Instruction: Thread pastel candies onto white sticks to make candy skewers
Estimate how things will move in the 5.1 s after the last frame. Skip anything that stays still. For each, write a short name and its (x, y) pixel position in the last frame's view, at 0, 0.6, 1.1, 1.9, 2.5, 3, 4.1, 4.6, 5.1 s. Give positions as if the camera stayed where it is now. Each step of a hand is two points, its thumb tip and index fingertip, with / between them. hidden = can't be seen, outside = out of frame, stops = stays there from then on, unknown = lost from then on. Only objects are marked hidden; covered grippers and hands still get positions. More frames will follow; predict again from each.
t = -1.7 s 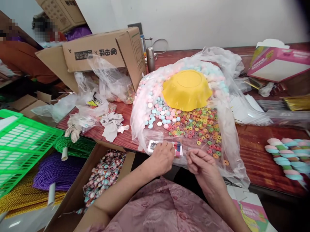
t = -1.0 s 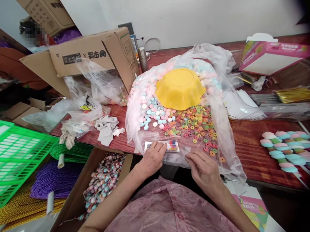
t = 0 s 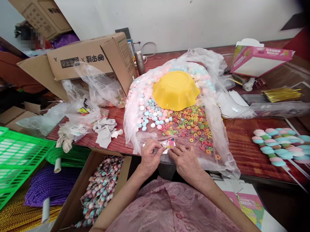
pastel candy skewer: (267, 150) (267, 150) (267, 150) (279, 144) (196, 154) (188, 159) (181, 167) (178, 172) (176, 174)
clear printed candy wrapper: (164, 146) (166, 147) (170, 147) (171, 148) (167, 150) (172, 157) (173, 168) (175, 174) (173, 172)
left hand: (164, 147)/(162, 151) (168, 146)/(165, 149) (170, 151)/(170, 153) (170, 145)/(170, 147) (171, 152)/(172, 153) (175, 161)/(176, 155) (187, 185)/(182, 170) (189, 190)/(184, 175) unknown
right hand: (175, 158)/(168, 153) (176, 159)/(167, 153) (187, 150)/(183, 153) (298, 160)/(291, 159) (236, 161)/(224, 161) (225, 162)/(215, 162) (217, 165)/(210, 170) (213, 169)/(206, 172) (208, 170)/(201, 175)

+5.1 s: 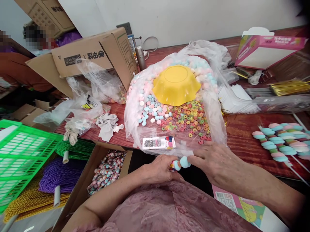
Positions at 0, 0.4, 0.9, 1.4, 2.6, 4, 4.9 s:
pastel candy skewer: (172, 166) (172, 164) (172, 167) (173, 163) (174, 153) (172, 146) (167, 162)
clear printed candy wrapper: (170, 164) (170, 163) (172, 167) (173, 164) (174, 153) (172, 147) (162, 164)
right hand: (203, 162)/(195, 167) (205, 177)/(195, 179) (201, 169)/(190, 170) (185, 164)/(177, 164) (186, 151)/(185, 155) (177, 148)/(175, 152) (185, 149)/(179, 146)

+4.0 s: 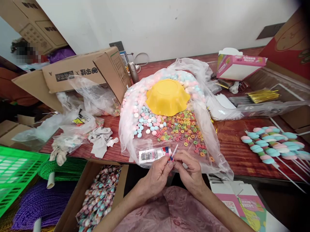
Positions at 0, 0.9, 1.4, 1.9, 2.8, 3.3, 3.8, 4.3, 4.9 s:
pastel candy skewer: (170, 160) (161, 177) (176, 176) (190, 174) (173, 169) (161, 172) (166, 166) (168, 165) (169, 163)
clear printed candy wrapper: (170, 160) (160, 179) hidden hidden (173, 170) (161, 172) (166, 166) (168, 164) (170, 162)
gold twist tie: hidden hidden hidden hidden (183, 156) (169, 160) (168, 157) (165, 155) (170, 158)
left hand: (174, 162)/(174, 171) (174, 166)/(168, 175) (186, 170)/(184, 173) (190, 176)/(190, 180) (183, 159)/(183, 162) (170, 163)/(171, 167) (171, 156)/(174, 156) (169, 158)/(175, 160) (172, 162)/(173, 167)
right hand: (174, 160)/(173, 164) (182, 161)/(176, 159) (188, 165)/(188, 170) (194, 172)/(198, 177) (211, 152)/(204, 153) (170, 168)/(174, 166) (178, 160)/(169, 158) (172, 158)/(167, 153) (173, 164)/(174, 164)

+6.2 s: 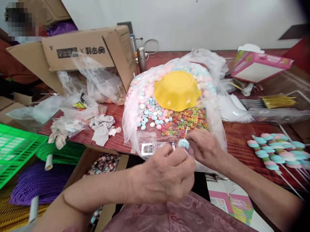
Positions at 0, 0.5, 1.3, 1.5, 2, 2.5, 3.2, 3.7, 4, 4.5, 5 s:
pastel candy skewer: (183, 146) (168, 171) hidden hidden hidden hidden hidden hidden hidden hidden hidden
pastel candy skewer: (262, 154) (262, 154) (262, 154) (262, 154) (262, 154) (262, 154) (262, 154) (264, 156) (190, 158) (187, 158) (187, 162)
clear printed candy wrapper: (183, 146) (168, 173) hidden hidden hidden hidden hidden hidden hidden hidden hidden
clear printed candy wrapper: (155, 149) (159, 147) (163, 146) (165, 145) (161, 146) (167, 147) (168, 149) (168, 151) (167, 152) (169, 152) (171, 160)
left hand: (183, 164)/(181, 164) (168, 163)/(167, 139) (161, 151)/(165, 153) (160, 148)/(163, 149) (160, 146)/(160, 151) (167, 147)/(167, 148) (168, 152)/(167, 154) (168, 152)/(168, 153) (167, 151)/(168, 153) (168, 152)/(171, 154) (177, 173)/(175, 157)
right hand: (191, 144)/(188, 150) (171, 158)/(169, 162) (192, 156)/(186, 156) (182, 155)/(176, 153) (172, 156)/(167, 152) (176, 155)/(172, 153) (285, 166)/(282, 169) (279, 175)/(278, 174) (219, 165)/(213, 165) (216, 166)/(211, 165) (216, 171)/(212, 171)

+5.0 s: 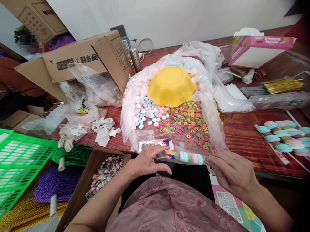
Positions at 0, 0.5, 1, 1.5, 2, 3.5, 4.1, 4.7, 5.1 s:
pastel candy skewer: (183, 157) (176, 159) (172, 161) (173, 160) (174, 166) (172, 169) (171, 164) (171, 169) (169, 170)
clear printed candy wrapper: (166, 155) (167, 159) (164, 161) (165, 162) (165, 169) (166, 172) (165, 165) (167, 170) (166, 170)
left hand: (171, 167)/(171, 152) (175, 169)/(174, 159) (175, 173)/(171, 160) (173, 173)/(169, 162) (177, 189)/(170, 176) (181, 197)/(169, 177) (180, 181)/(173, 170) (183, 193)/(170, 176) (182, 194)/(172, 176)
right hand: (211, 163)/(206, 163) (202, 161)/(197, 164) (199, 163)/(193, 168) (200, 158)/(196, 163) (200, 157)/(192, 161) (196, 163)/(194, 171) (195, 157)/(190, 164) (195, 160)/(191, 168) (190, 167)/(188, 173)

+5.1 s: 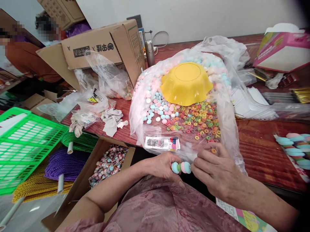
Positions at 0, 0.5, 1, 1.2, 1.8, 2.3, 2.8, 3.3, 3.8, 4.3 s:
pastel candy skewer: (175, 168) (177, 165) (178, 166) (176, 167) (174, 164) (175, 164) (173, 167) (170, 164) (170, 169) (174, 165)
clear printed candy wrapper: (172, 168) (176, 166) (169, 166) (170, 167) (171, 164) (172, 165) (171, 168) (166, 165) (170, 171) (175, 166)
left hand: (187, 194)/(177, 175) (187, 182)/(188, 165) (176, 193)/(174, 174) (183, 191)/(174, 176) (185, 183)/(179, 170) (188, 185)/(181, 170) (184, 184)/(176, 171) (175, 183)/(171, 167) (179, 189)/(178, 169) (180, 172)/(177, 174)
right hand: (199, 168)/(195, 174) (196, 162)/(192, 166) (206, 161)/(197, 164) (203, 163)/(195, 166) (200, 159)/(193, 163) (197, 159)/(192, 163) (191, 164)/(189, 170) (191, 162)/(188, 168) (179, 169)/(178, 173) (196, 155)/(191, 158)

